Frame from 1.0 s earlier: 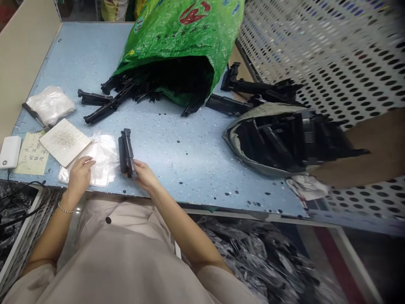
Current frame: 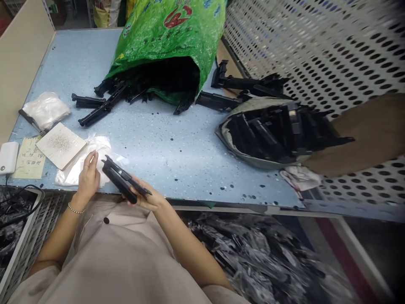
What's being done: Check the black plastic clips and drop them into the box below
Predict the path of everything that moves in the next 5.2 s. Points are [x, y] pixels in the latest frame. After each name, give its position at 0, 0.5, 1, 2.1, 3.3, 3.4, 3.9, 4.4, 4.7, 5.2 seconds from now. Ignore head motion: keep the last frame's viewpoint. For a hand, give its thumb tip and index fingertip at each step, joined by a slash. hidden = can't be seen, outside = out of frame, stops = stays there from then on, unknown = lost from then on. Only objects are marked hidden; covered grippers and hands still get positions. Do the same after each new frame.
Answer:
green woven sack: [166, 51] [166, 51] [166, 51] [166, 51] [173, 13] [172, 10] [181, 11] [181, 32] stops
black plastic clip: [123, 179] [121, 172] [135, 157] hidden hidden hidden hidden hidden hidden hidden
clear plastic bag: [109, 160] [109, 158] [129, 155] hidden hidden hidden hidden hidden hidden hidden
black plastic clip: hidden hidden hidden hidden hidden hidden [150, 150] [159, 185] [142, 165] [134, 162]
left hand: [96, 169]/[98, 152] [101, 178]/[101, 165] [116, 194]/[123, 183] [115, 165]/[116, 153] [115, 66]/[116, 64] [115, 56]/[119, 58] [119, 59]/[118, 64] [160, 168]/[166, 153] [152, 155]/[155, 151] [143, 165]/[140, 145]
right hand: [128, 185]/[120, 171] [123, 181]/[124, 157] [133, 166]/[137, 148] [364, 243]/[362, 244] [207, 85]/[205, 85] [211, 89]/[207, 89] [202, 92]/[200, 104] [209, 124]/[202, 126] [191, 140]/[182, 143] [153, 157]/[151, 156]

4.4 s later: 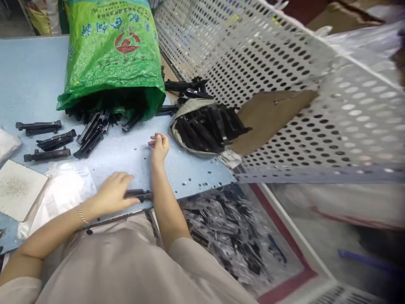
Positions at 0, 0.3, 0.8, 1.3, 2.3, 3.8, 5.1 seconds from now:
black plastic clip: [134, 196] [115, 179] [106, 183] [96, 192] [105, 195] [93, 182] [125, 188]
left hand: [127, 190]/[130, 173] [118, 176]/[121, 170] [108, 199]/[102, 175] [96, 194]/[99, 180] [110, 208]/[93, 181] [93, 186]/[88, 170] [94, 173]/[102, 177]
right hand: [158, 134]/[154, 135] [147, 157]/[142, 158] [116, 189]/[115, 183] [102, 195]/[109, 188] [109, 184]/[109, 189] [105, 187]/[111, 199] [103, 184]/[105, 183]

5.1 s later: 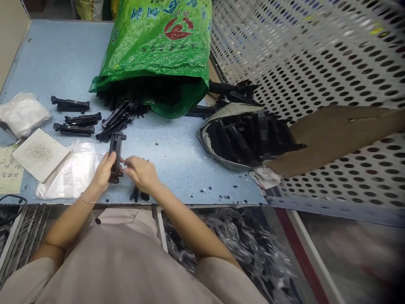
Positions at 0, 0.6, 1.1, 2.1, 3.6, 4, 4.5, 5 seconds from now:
black plastic clip: [116, 158] [113, 156] [111, 158] [126, 183] hidden hidden hidden hidden
black plastic clip: hidden hidden hidden hidden [96, 161] [95, 170] [99, 174] [97, 172]
right hand: [123, 163]/[123, 165] [116, 181]/[121, 185] [115, 177]/[118, 184] [121, 144]/[122, 153] [111, 140]/[113, 149] [119, 153]/[115, 153] [123, 160]/[124, 161] [116, 159]/[118, 154]

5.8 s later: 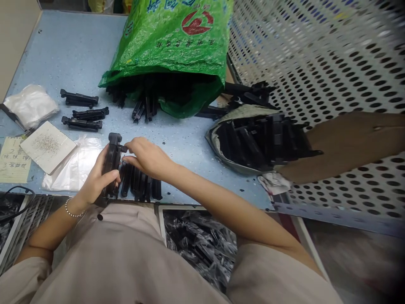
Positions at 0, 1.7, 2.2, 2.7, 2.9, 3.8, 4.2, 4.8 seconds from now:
black plastic clip: [112, 163] [113, 160] [134, 175] stops
black plastic clip: hidden hidden [153, 103] [120, 141] [118, 154] [123, 195] [150, 162] [112, 160]
left hand: [118, 171]/[111, 145] [115, 164]/[115, 153] [123, 171]/[118, 161] [126, 138]/[122, 133] [125, 149]/[123, 151] [127, 205]/[128, 190] [112, 163]/[109, 162] [89, 175]/[84, 176]
right hand: [123, 153]/[127, 154] [123, 183]/[124, 178] [152, 109]/[154, 111] [127, 155]/[131, 147] [129, 140]/[129, 135] [127, 200]/[122, 182] [154, 179]/[148, 172] [115, 165]/[108, 167]

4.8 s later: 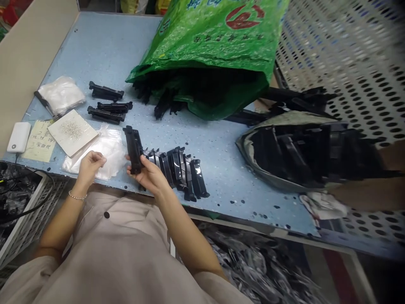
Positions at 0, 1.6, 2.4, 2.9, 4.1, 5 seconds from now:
black plastic clip: [164, 156] [164, 156] [102, 149] [125, 150] [275, 272] hidden
black plastic clip: hidden [162, 169] [162, 169] [162, 169] [162, 169] [124, 162]
clear plastic bag: hidden hidden [103, 155] [102, 157] [296, 279] hidden
left hand: [108, 161]/[103, 162] [105, 160]/[104, 161] [100, 159]/[93, 156] [94, 161]/[100, 158] [123, 161]/[120, 156] [118, 163]/[112, 164]
right hand: [136, 154]/[128, 156] [235, 215]/[236, 200] [107, 159]/[107, 160] [126, 164]/[127, 165] [284, 250]/[286, 249] [129, 169]/[124, 165]

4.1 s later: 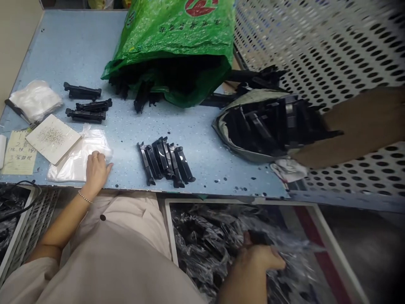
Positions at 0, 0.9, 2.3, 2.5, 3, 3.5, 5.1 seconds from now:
black plastic clip: [149, 162] [111, 163] [149, 199] [152, 203] [152, 182] [154, 179] hidden
clear plastic bag: hidden [90, 154] [162, 173] [157, 171] [147, 157] [160, 154] hidden
left hand: [111, 162]/[107, 157] [106, 165]/[100, 166] [130, 168]/[137, 155] [128, 167]/[134, 153] [127, 172]/[132, 155] [135, 173]/[143, 160] [86, 158]/[86, 160]
right hand: [265, 219]/[266, 218] [116, 169]/[112, 166] [151, 205]/[146, 198] [150, 207]/[149, 199] [154, 186]/[151, 179] [152, 184]/[147, 182] [181, 162]/[177, 164]

